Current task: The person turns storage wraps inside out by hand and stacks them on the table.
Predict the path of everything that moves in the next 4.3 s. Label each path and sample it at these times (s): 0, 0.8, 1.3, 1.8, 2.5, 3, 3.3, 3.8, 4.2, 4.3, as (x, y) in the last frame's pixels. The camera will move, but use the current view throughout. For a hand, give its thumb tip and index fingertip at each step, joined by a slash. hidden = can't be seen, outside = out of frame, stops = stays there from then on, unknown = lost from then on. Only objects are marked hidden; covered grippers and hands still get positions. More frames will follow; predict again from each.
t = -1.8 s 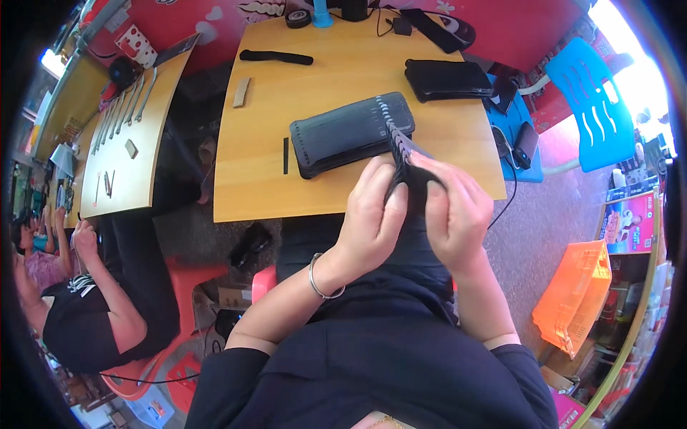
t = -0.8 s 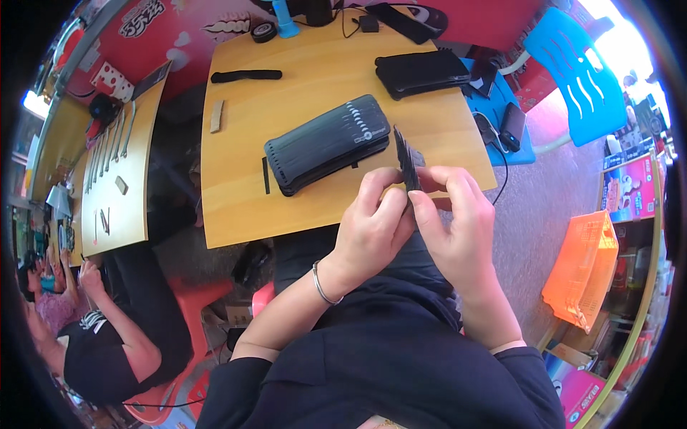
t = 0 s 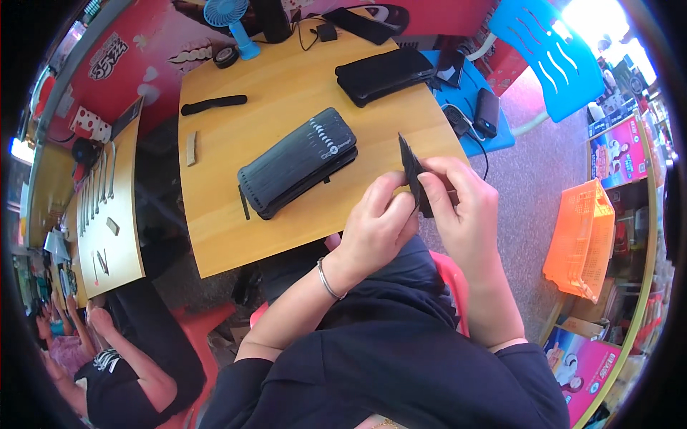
black storage wrap sheets: (413, 172) (417, 169) (430, 187) (414, 198) (399, 204) (380, 205) (346, 191) (349, 179) (308, 206) (316, 226)
black storage wrap sheet: hidden hidden hidden hidden hidden hidden (388, 218) (383, 202) (353, 222) (367, 236)
left hand: (413, 206)/(410, 200) (415, 195)/(409, 189) (423, 194)/(419, 190) (407, 201)/(399, 198) (389, 212)/(379, 214) (369, 210)/(369, 202) (346, 225)/(344, 220) (367, 214)/(359, 207) (308, 237)/(313, 233) (304, 248)/(309, 242)
right hand: (423, 176)/(432, 165) (428, 183)/(434, 179) (436, 176)/(445, 177) (422, 186)/(430, 186) (400, 195)/(416, 193) (384, 200)/(397, 196) (378, 214)/(392, 204) (356, 196)/(371, 192) (325, 226)/(348, 213) (330, 234)/(357, 220)

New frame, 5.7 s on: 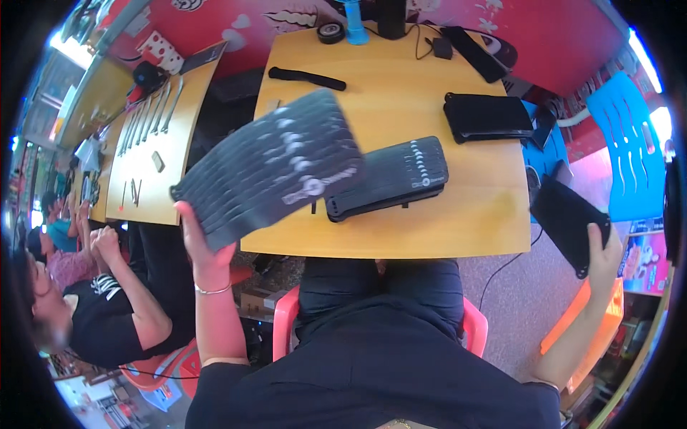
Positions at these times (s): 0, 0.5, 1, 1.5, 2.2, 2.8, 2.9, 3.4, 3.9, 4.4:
black storage wrap sheets: (270, 166) (293, 155) (364, 177) (397, 166) (561, 118) (548, 139) (543, 141) (514, 178) (497, 206) (483, 201)
black storage wrap sheet: (569, 223) (479, 201) (473, 213) (473, 213) (473, 213) (473, 213) (473, 213) (473, 213) (473, 213) hidden
stack of grey printed storage wraps: (391, 177) (391, 177) hidden hidden (380, 173) (352, 159) stops
left hand: (173, 203)/(201, 170) (195, 188)/(231, 164) (250, 168)/(295, 152) (338, 177)/(334, 143) (391, 198)/(411, 137) (361, 187)/(374, 125) (381, 183)/(384, 113) (464, 181)/(468, 157) (452, 230)/(473, 221) (460, 255)/(464, 232)
right hand: (592, 216)/(592, 213) (446, 229)/(460, 217) (497, 162)/(475, 143) (495, 166)/(488, 157) (614, 192)/(618, 172) (599, 199)/(602, 183) (597, 199)/(599, 183) (569, 196)/(567, 183) (541, 165)/(524, 159) (511, 161)/(505, 147)

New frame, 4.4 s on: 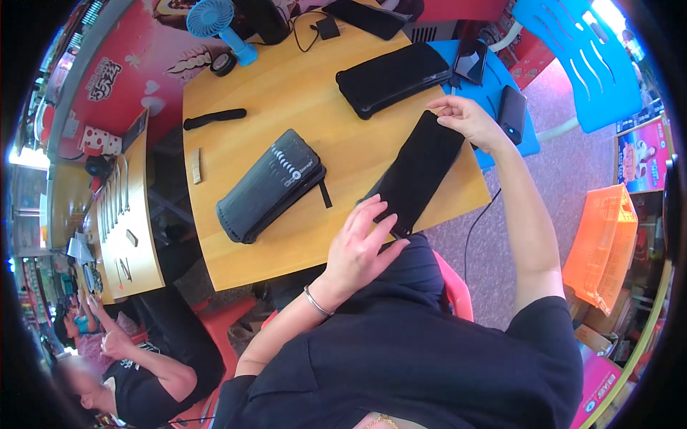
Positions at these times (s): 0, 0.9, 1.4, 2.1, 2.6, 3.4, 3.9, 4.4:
black storage wrap sheets: (416, 174) (415, 180) (400, 188) (391, 197) (390, 204) (390, 199) (388, 199) (394, 197)
left hand: (404, 240)/(398, 216) (412, 248)/(397, 219) (380, 225)/(368, 211) (350, 223)/(344, 193) (363, 227)/(367, 204) (356, 202)/(341, 182) (357, 206)/(345, 180) (386, 221)/(370, 179)
right hand: (441, 117)/(430, 105) (442, 126)/(435, 114) (445, 150)/(443, 133) (440, 186)/(440, 171) (421, 193)/(427, 174) (419, 163)/(434, 147) (414, 166)/(430, 149) (416, 169)/(420, 142)

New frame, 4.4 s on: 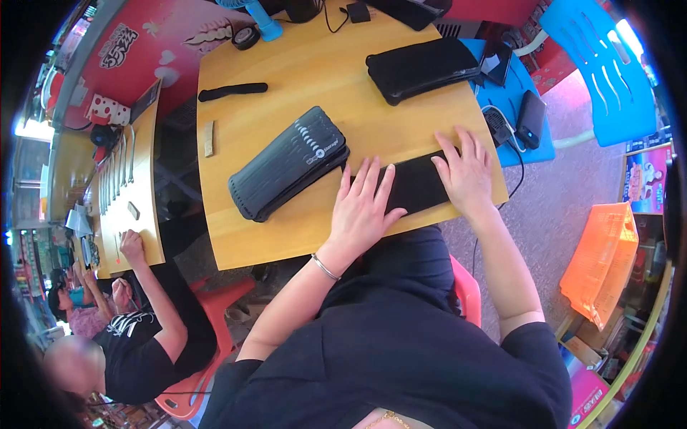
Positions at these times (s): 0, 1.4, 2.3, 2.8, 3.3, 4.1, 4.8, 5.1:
left hand: (404, 207)/(392, 164) (401, 98)/(406, 51) (403, 99)/(408, 55) (411, 98)/(407, 56) (418, 93)/(407, 59) (413, 67)/(410, 52) (433, 82)/(430, 45) (430, 76)/(424, 41)
right hand: (438, 158)/(444, 132) (462, 63)/(470, 57) (463, 72)/(464, 47) (460, 72)/(465, 49) (464, 71)/(468, 49) (465, 72)/(467, 57) (460, 84)/(465, 56) (462, 86)/(463, 63)

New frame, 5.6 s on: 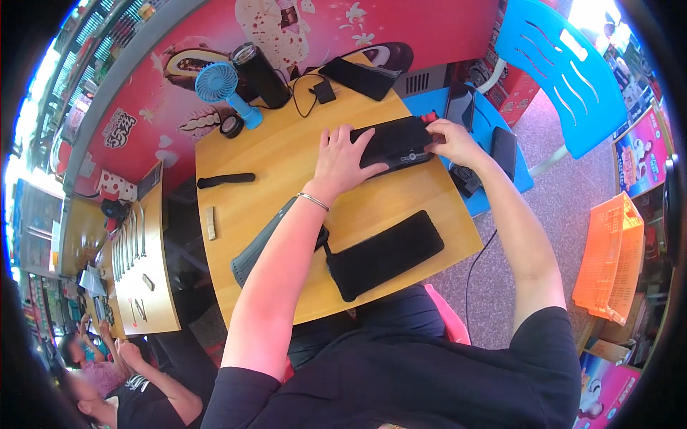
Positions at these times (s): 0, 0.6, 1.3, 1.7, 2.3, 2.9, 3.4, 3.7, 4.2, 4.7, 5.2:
left hand: (386, 164)/(372, 128) (388, 172)/(373, 130) (389, 167)/(374, 127) (390, 169)/(376, 130) (390, 170)/(383, 131) (391, 171)/(386, 130) (391, 173)/(380, 124) (360, 186)/(356, 125) (361, 186)/(361, 136) (361, 181)/(361, 133) (348, 274)/(334, 256)
right hand: (429, 147)/(430, 131) (425, 137)/(429, 136) (424, 132)/(431, 136) (422, 131)/(432, 137) (422, 133)/(433, 139) (425, 133)/(436, 133) (427, 132)/(437, 131) (426, 132)/(437, 131) (426, 134)/(437, 133) (426, 133)/(436, 124) (434, 205)/(438, 191)

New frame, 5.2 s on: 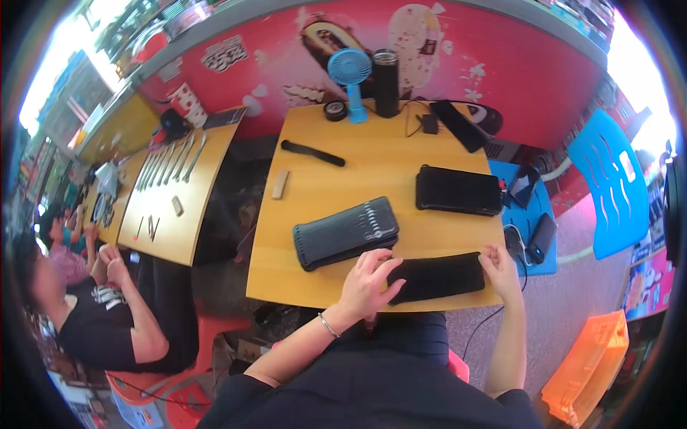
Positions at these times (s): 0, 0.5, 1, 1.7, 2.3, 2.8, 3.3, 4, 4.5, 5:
black storage wrap sheets: (435, 278) (439, 281) (436, 293) (431, 289) (434, 291) (486, 308) (468, 262) (460, 263) stops
left hand: (405, 278)/(403, 258) (401, 293)/(393, 265) (397, 289)/(391, 264) (369, 251)/(367, 228) (365, 249)/(367, 232) (368, 247)/(367, 227) (428, 266)/(426, 221) (429, 264)/(436, 237) (429, 265)/(436, 240) (431, 268)/(435, 251)
right hand: (484, 253)/(490, 243) (475, 272)/(485, 256) (472, 296)/(478, 274) (470, 285)/(472, 270) (473, 292)/(474, 279) (523, 304)/(525, 292) (508, 266)/(512, 257) (492, 269)/(497, 260) (492, 272)/(497, 263) (496, 274)/(509, 253)

